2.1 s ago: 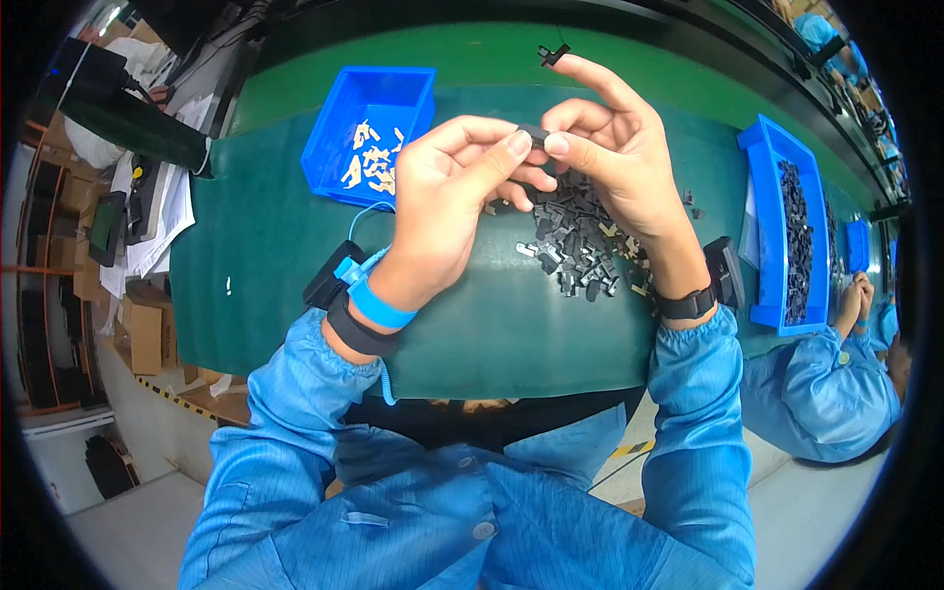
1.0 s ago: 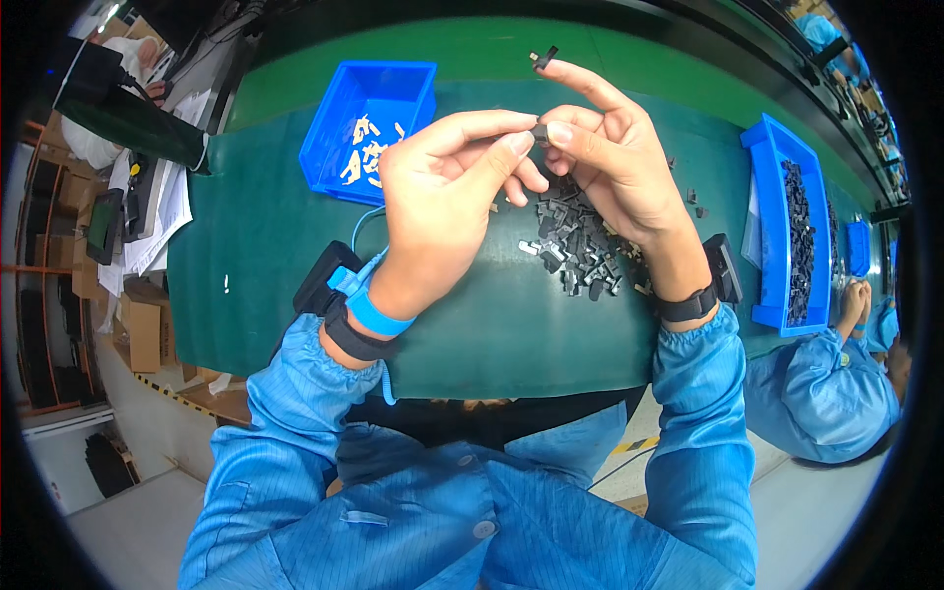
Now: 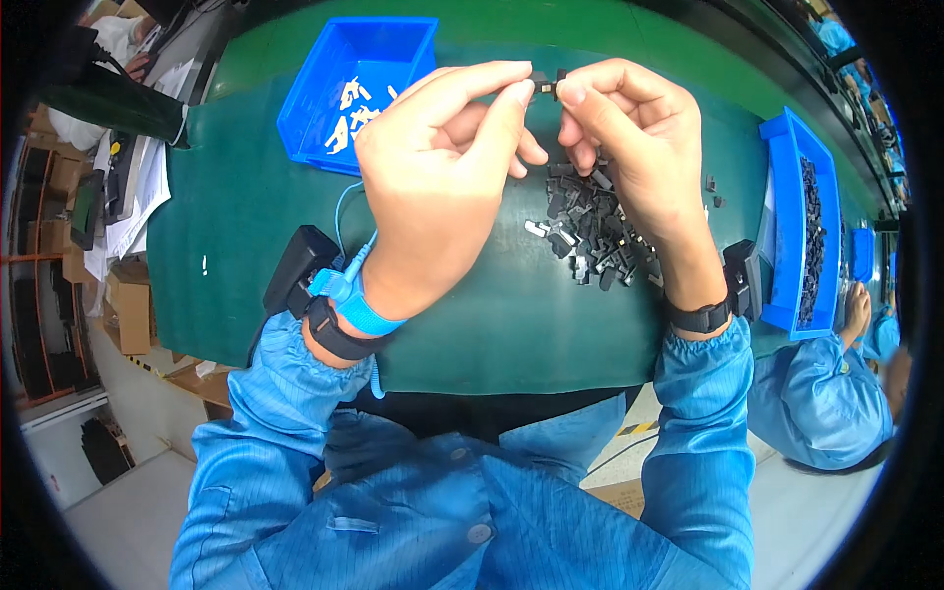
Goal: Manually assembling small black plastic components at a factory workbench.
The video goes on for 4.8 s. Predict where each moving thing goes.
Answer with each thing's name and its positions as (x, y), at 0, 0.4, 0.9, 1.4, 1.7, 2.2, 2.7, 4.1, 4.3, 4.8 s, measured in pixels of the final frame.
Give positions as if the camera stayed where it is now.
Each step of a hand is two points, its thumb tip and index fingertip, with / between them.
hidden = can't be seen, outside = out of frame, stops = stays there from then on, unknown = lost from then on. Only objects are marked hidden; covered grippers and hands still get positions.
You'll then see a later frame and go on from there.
right hand: (569, 90)/(555, 92) (564, 89)/(554, 93) (564, 90)/(556, 97) (561, 88)/(558, 91) (558, 89)/(560, 94) (558, 89)/(559, 95) (559, 97)/(562, 96) (568, 102)/(576, 107) stops

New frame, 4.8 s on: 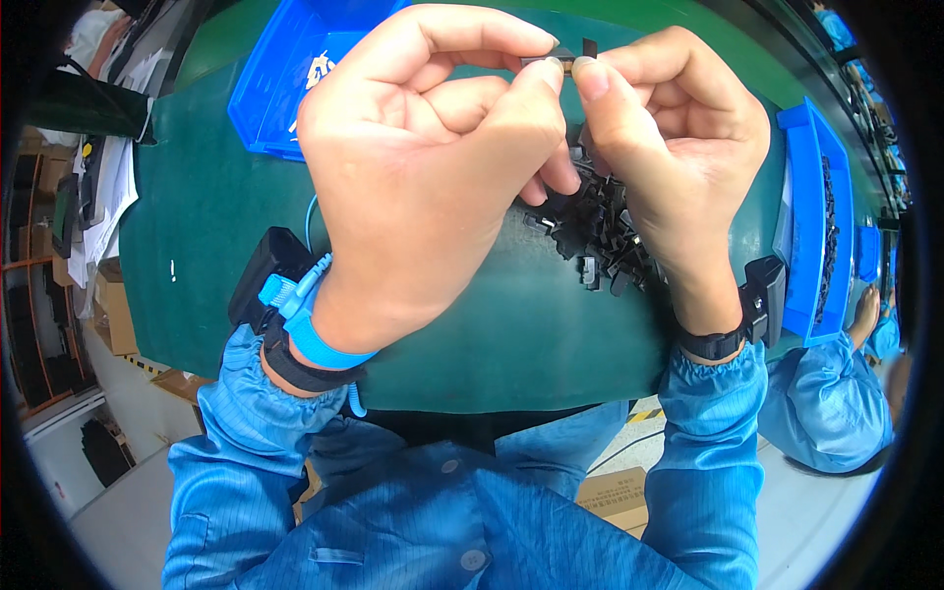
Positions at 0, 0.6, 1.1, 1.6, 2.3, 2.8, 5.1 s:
small black plastic housing: (553, 56) (554, 62) (556, 61) (560, 59) (550, 63) (546, 71) (544, 82)
black flexible strip with gold contact: (586, 53) (589, 52) (589, 54) (592, 55) (585, 58) (582, 68) (581, 72)
left hand: (574, 75)/(568, 35) (559, 69)/(556, 27) (550, 66)/(548, 27) (558, 80)/(563, 37) (566, 93)/(563, 40) (557, 83)/(558, 40) (527, 88)/(543, 50)
right hand: (590, 69)/(597, 77) (595, 70)/(600, 80) (590, 71)/(599, 73) (598, 75)/(606, 71) (589, 80)/(601, 73) (590, 91)/(601, 85) (584, 96)/(590, 88)

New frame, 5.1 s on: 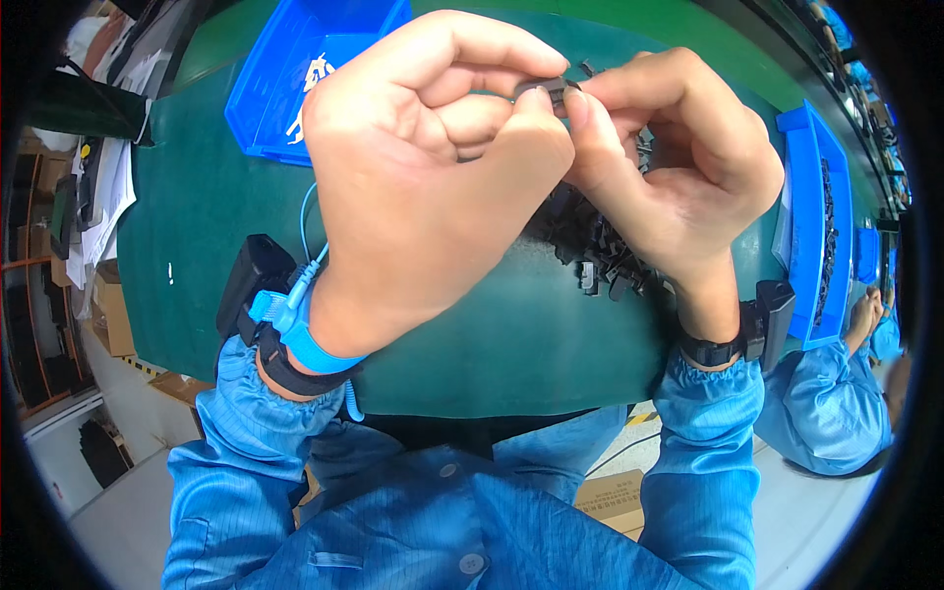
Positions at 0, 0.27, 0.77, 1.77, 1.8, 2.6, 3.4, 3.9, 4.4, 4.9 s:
small black plastic housing: (543, 87) (549, 87) (547, 80) (555, 64) (553, 64) (562, 63) (552, 53) (549, 51) (558, 47) (569, 52)
black flexible strip with gold contact: (580, 77) (581, 78) (575, 70) (588, 59) (587, 60) (593, 57) (583, 46) (569, 42) (580, 43) (596, 47)
left hand: (525, 93)/(542, 55) (524, 98)/(542, 55) (531, 96)/(551, 59) (567, 83)/(561, 42) (561, 84)/(557, 41) (553, 82)/(564, 41) (529, 76)/(545, 38) (527, 66)/(567, 34) (524, 46)/(551, 20) (541, 57)/(554, 21)
right hand: (583, 101)/(590, 93) (589, 100)/(595, 92) (592, 91)/(599, 88) (601, 77)/(606, 76) (604, 79)/(609, 76) (604, 76)/(608, 70) (596, 64)/(602, 44) (573, 63)/(569, 35) (609, 49)/(574, 34) (603, 56)/(575, 46)

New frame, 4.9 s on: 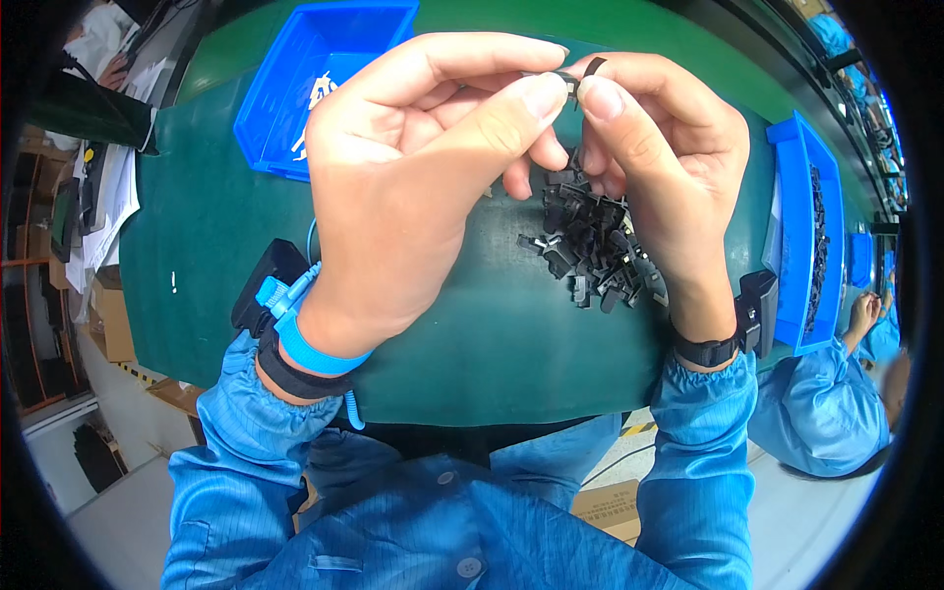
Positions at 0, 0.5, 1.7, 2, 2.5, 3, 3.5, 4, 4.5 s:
small black plastic housing: (562, 81) (563, 85) (567, 109) (564, 112) (564, 116) (555, 111) (558, 114) (553, 108) (569, 107)
black flexible strip with gold contact: (587, 75) (587, 78) (584, 107) (580, 105) (578, 97) (571, 102) (573, 98) (571, 107) (584, 104)
left hand: (536, 88)/(549, 51) (533, 89)/(552, 53) (529, 86)/(570, 66) (526, 90)/(564, 70) (536, 96)/(571, 80) (512, 91)/(568, 82) (521, 100)/(571, 86) (518, 93)/(559, 83) (522, 89)/(559, 75)
right hand: (594, 84)/(568, 73) (595, 94)/(572, 81) (600, 94)/(582, 97) (600, 94)/(585, 105) (588, 100)/(581, 115) (613, 97)/(579, 106) (592, 97)/(571, 115) (599, 89)/(571, 64) (591, 100)/(582, 72)

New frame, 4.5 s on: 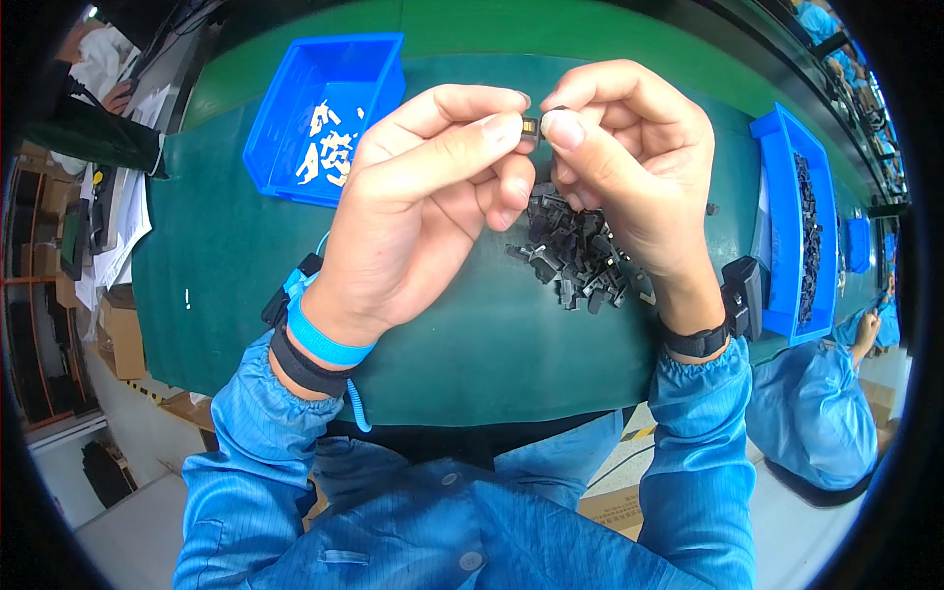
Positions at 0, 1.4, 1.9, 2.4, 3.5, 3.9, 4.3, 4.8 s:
small black plastic housing: (529, 128) (519, 108) (528, 106) (529, 116) (539, 119) stops
black flexible strip with gold contact: (544, 124) (536, 93) (539, 89) (536, 93) (545, 96) stops
left hand: (486, 117)/(521, 100) (468, 104)/(513, 97) (483, 108)/(525, 101) (493, 112)/(527, 123) (501, 122)/(534, 129) (496, 110)/(534, 127) (502, 123)/(530, 130) (493, 130)/(524, 124)
right hand: (551, 120)/(544, 94) (548, 115)/(533, 86) (549, 105)/(535, 82) (554, 98)/(530, 85) (546, 120)/(538, 84) (570, 104)/(537, 89) (544, 102)/(537, 99) (537, 129)/(527, 93)

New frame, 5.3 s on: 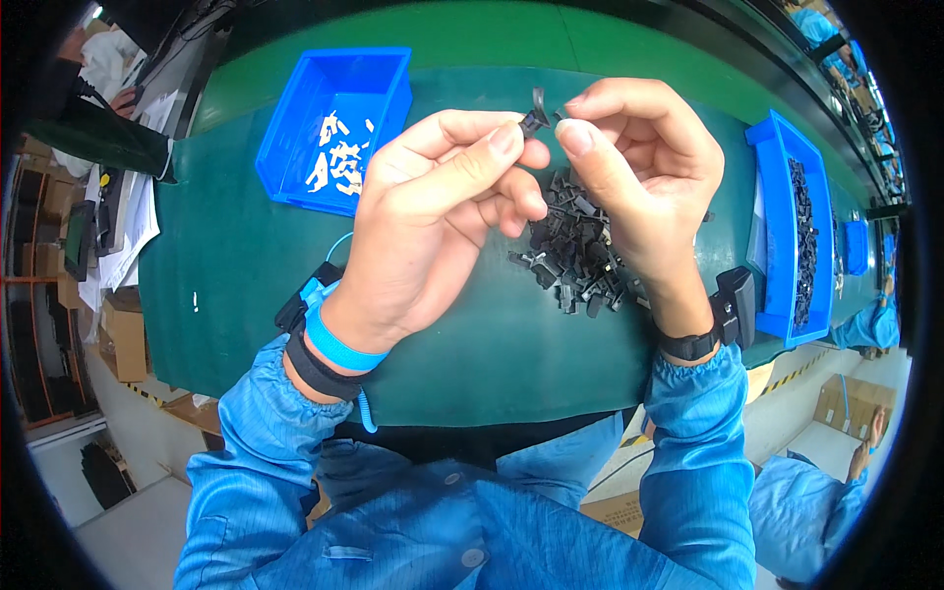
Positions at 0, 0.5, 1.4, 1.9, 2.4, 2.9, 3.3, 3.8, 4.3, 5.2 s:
small black plastic housing: (531, 124) (523, 133) (522, 132) (535, 125) (557, 152) (593, 201) outside outside (457, 357) (546, 201)
black flexible strip with gold contact: (538, 106) (529, 125) hidden hidden hidden hidden hidden hidden hidden hidden
left hand: (490, 132)/(519, 124) (481, 123)/(513, 111) (499, 126)/(495, 84) (513, 133)/(516, 108) (580, 155)/(584, 168) (582, 159)/(597, 174) (587, 183)/(606, 235) (578, 157)/(585, 215) (327, 315)/(487, 315) (452, 197)/(544, 170)
right hand: (566, 132)/(572, 100) (543, 150)/(544, 121) (528, 150)/(516, 90) (560, 125)/(546, 110) (618, 187)/(623, 180) (582, 237)/(616, 218) outside outside (468, 353)/(531, 336) (537, 233)/(556, 137)

